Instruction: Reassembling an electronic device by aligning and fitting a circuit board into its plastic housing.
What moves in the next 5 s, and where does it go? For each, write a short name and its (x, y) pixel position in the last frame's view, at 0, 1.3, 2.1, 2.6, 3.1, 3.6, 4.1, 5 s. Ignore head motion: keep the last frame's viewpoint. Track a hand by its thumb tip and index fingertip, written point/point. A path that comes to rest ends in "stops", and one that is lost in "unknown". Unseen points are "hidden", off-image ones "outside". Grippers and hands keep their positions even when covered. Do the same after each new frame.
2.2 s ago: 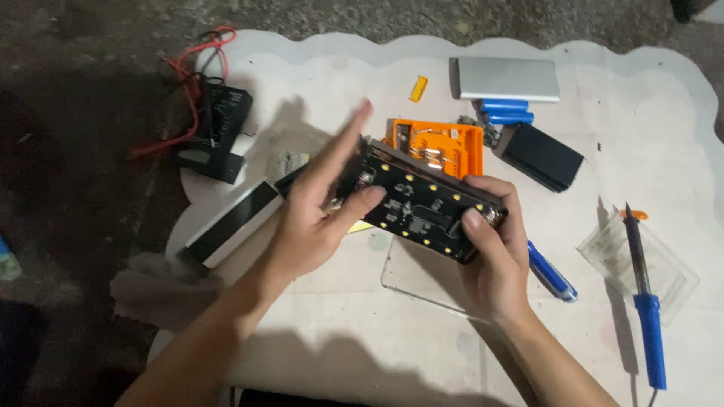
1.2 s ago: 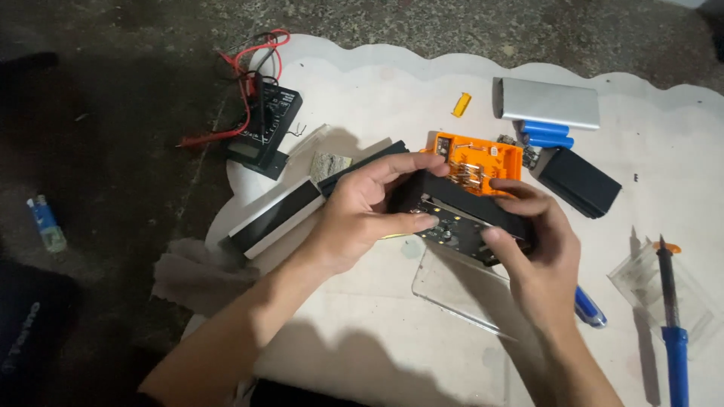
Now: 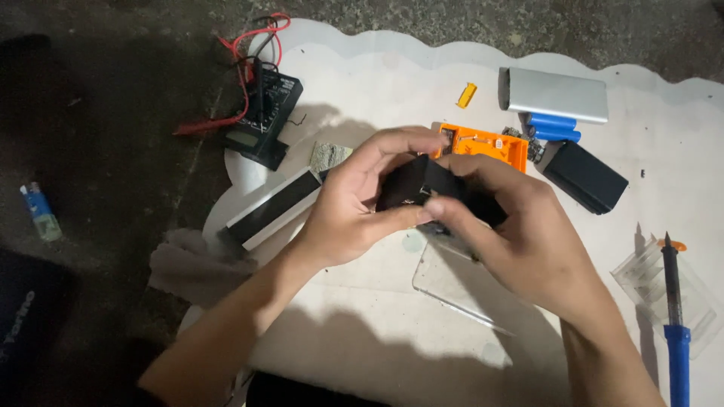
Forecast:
black power bank housing with circuit board: (436, 201) (435, 193) (423, 189) (417, 184) (411, 184) (422, 198) stops
left hand: (429, 218)/(432, 148) (413, 173)/(405, 118) (406, 163)/(401, 110) (402, 156)/(395, 108) (440, 212)/(410, 118) (432, 218)/(429, 128) (442, 234)/(419, 126) (446, 221)/(419, 133)
right hand: (427, 223)/(434, 181) (470, 145)/(443, 137) (468, 155)/(440, 138) (456, 171)/(454, 124) (468, 195)/(465, 135) (454, 181)/(438, 136) (462, 169)/(440, 145) (475, 215)/(441, 158)

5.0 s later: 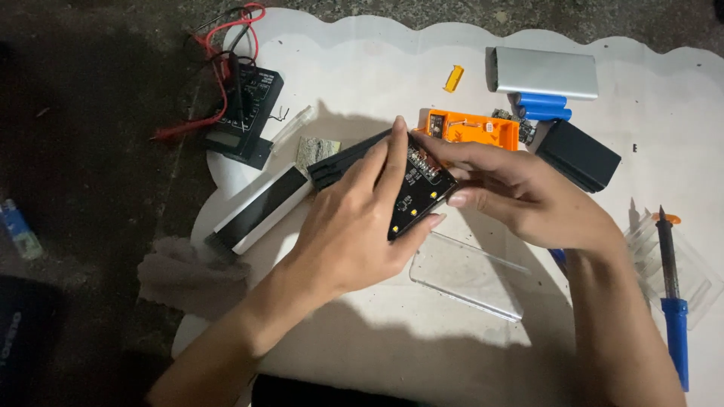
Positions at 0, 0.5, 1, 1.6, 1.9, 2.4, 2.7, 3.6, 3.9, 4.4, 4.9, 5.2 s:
black power bank housing with circuit board: (412, 192) (406, 204) (437, 201) (433, 184) (437, 189) (423, 174) (429, 175) (427, 187) (406, 166) (431, 227) (430, 228) (424, 226)
left hand: (433, 211)/(401, 123) (430, 216)/(432, 146) (416, 196)/(431, 166) (420, 195)/(414, 149) (427, 204)/(420, 150) (411, 173)/(418, 161) (403, 161)/(418, 154) (400, 170)/(419, 171) (413, 194)/(412, 150) (424, 178)/(444, 183) (422, 179)/(442, 187) (416, 172)/(441, 170)
right hand: (463, 203)/(425, 147) (457, 167)/(425, 132) (497, 130)/(441, 109) (480, 176)/(450, 167) (480, 183)/(452, 172) (479, 207)/(441, 184) (485, 233)/(444, 178) (502, 202)/(457, 187) (505, 201)/(445, 176) (478, 195)/(459, 150) (479, 197)/(467, 150) (486, 192)/(466, 147)

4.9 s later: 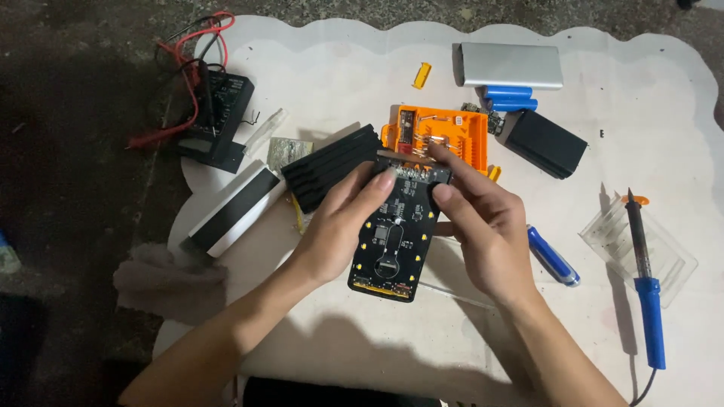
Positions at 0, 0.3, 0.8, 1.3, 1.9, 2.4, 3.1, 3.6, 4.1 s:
black power bank housing with circuit board: (398, 226) (392, 225) (392, 226) (390, 229) (388, 229) (407, 234) (381, 198) (397, 209) (395, 213)
left hand: (385, 179)/(408, 185) (378, 173)/(405, 170) (383, 180)/(404, 174) (389, 188)/(405, 181) (388, 196)/(403, 186) (390, 188)/(408, 193) (418, 218)/(364, 149) (406, 230)/(375, 152) (402, 236)/(376, 161)
right hand: (442, 193)/(430, 149) (448, 188)/(429, 146) (453, 188)/(429, 149) (448, 198)/(419, 158) (451, 201)/(423, 159) (455, 178)/(427, 154) (432, 188)/(412, 167) (433, 200)/(420, 182) (428, 201)/(417, 187)

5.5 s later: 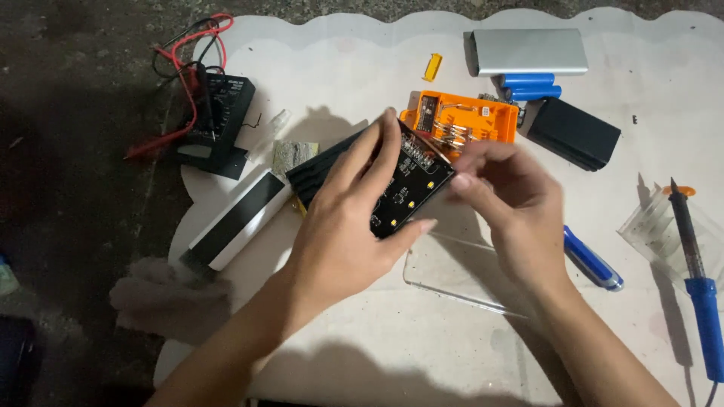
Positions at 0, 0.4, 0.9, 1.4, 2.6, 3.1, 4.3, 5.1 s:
black power bank housing with circuit board: (405, 187) (409, 205) (416, 218) (414, 221) (515, 142) (436, 174) (584, 100) outside
black ribbed cover panel: (322, 168) (322, 168) (322, 168) (322, 168) (322, 168) (322, 168) (366, 153) (424, 178)
left hand: (427, 223)/(396, 120) (396, 190)/(384, 115) (385, 182)/(390, 136) (388, 182)/(388, 138) (376, 165)/(380, 130) (427, 198)/(406, 143) (367, 214)/(362, 173) (472, 205)/(476, 179)
right hand: (454, 184)/(450, 159) (460, 179)/(437, 169) (463, 185)/(437, 163) (462, 181)/(432, 164) (579, 135)/(530, 121) (494, 160)/(460, 145) (671, 94)/(620, 86) outside

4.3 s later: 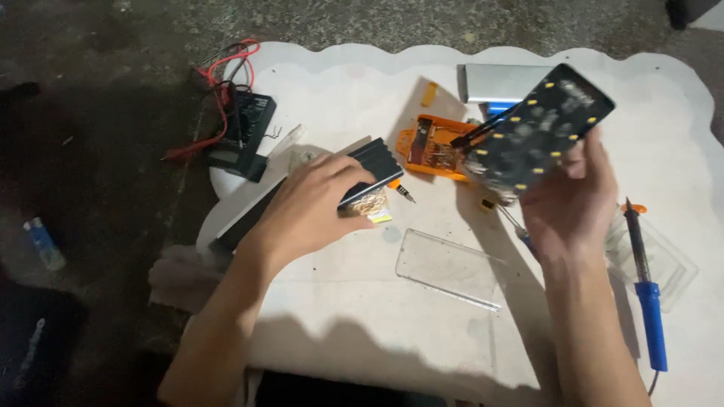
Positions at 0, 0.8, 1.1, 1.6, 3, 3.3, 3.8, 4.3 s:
black power bank housing with circuit board: (539, 133) outside (641, 157) (512, 161) (542, 186) (483, 158) (478, 169) (539, 171)
clear plastic cover: (450, 269) (450, 269) (450, 269) (450, 269) (400, 141) (454, 138) (475, 161) (399, 164)
black ribbed cover panel: (368, 167) (342, 180) (377, 182) (338, 157) stops
left hand: (366, 218)/(364, 184) (452, 213)/(455, 191) (415, 195)/(418, 170) (232, 259)/(208, 203) (397, 181)/(369, 96) (439, 189)/(412, 122) (480, 227)/(437, 158) (397, 214)/(379, 153)
right hand: (599, 133)/(564, 124) outside (695, 156)/(644, 121) (563, 151)/(529, 134) (612, 168)/(533, 153) (526, 153)/(487, 138) (526, 172)/(493, 155) (602, 160)/(550, 143)

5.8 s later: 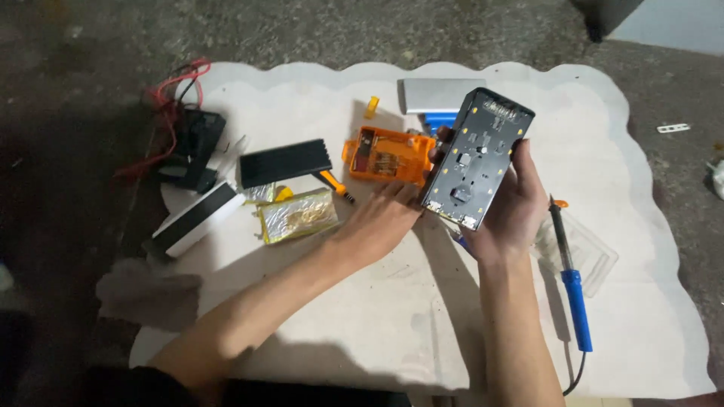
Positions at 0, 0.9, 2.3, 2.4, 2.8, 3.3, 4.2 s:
black power bank housing with circuit board: (477, 159) (425, 172) (402, 171) (402, 171) (401, 173) (404, 183) (369, 159)
yellow keyhole-shaped button piece: hidden (358, 186) (374, 183) (378, 187) (380, 190) (383, 210) (366, 183)
left hand: (408, 209)/(421, 202) (348, 179)/(365, 168) (380, 205)/(366, 187) (385, 210)/(370, 190) (386, 208)/(373, 196) (381, 212)/(372, 196) (366, 197)/(369, 177)
right hand: (531, 133)/(479, 123) (472, 156)/(429, 149) (448, 164)/(410, 149) (445, 166)/(410, 148) (442, 170)/(407, 150) (395, 189)/(407, 176) (363, 216)/(376, 166)

